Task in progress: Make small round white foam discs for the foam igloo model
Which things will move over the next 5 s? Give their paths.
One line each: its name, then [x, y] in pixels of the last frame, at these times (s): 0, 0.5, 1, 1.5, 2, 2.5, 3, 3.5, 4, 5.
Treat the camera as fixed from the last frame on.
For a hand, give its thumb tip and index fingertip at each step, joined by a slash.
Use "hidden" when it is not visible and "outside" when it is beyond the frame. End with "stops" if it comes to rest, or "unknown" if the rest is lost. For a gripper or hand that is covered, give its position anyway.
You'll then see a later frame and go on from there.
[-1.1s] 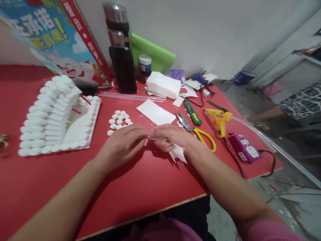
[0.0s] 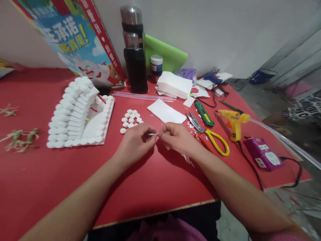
white tissue paper strip: [164, 133] [159, 134] [164, 134] [164, 134] [167, 145] [169, 145] [170, 144] [170, 144] [170, 146] [170, 154]
left hand: [154, 136]/[155, 138] [158, 134]/[157, 134] [160, 132]/[154, 136] [156, 135]/[156, 138] [154, 131]/[151, 136] [154, 133]/[157, 137] [157, 129]/[157, 133] [156, 129]/[158, 134] [155, 131]/[155, 132] [155, 133]/[157, 137]
right hand: [158, 136]/[161, 137] [160, 134]/[163, 134] [159, 135]/[164, 138] [160, 137]/[161, 138] [155, 133]/[160, 137] [153, 133]/[161, 135] [156, 129]/[160, 133] [156, 129]/[161, 133] [154, 129]/[159, 132] [156, 135]/[162, 139]

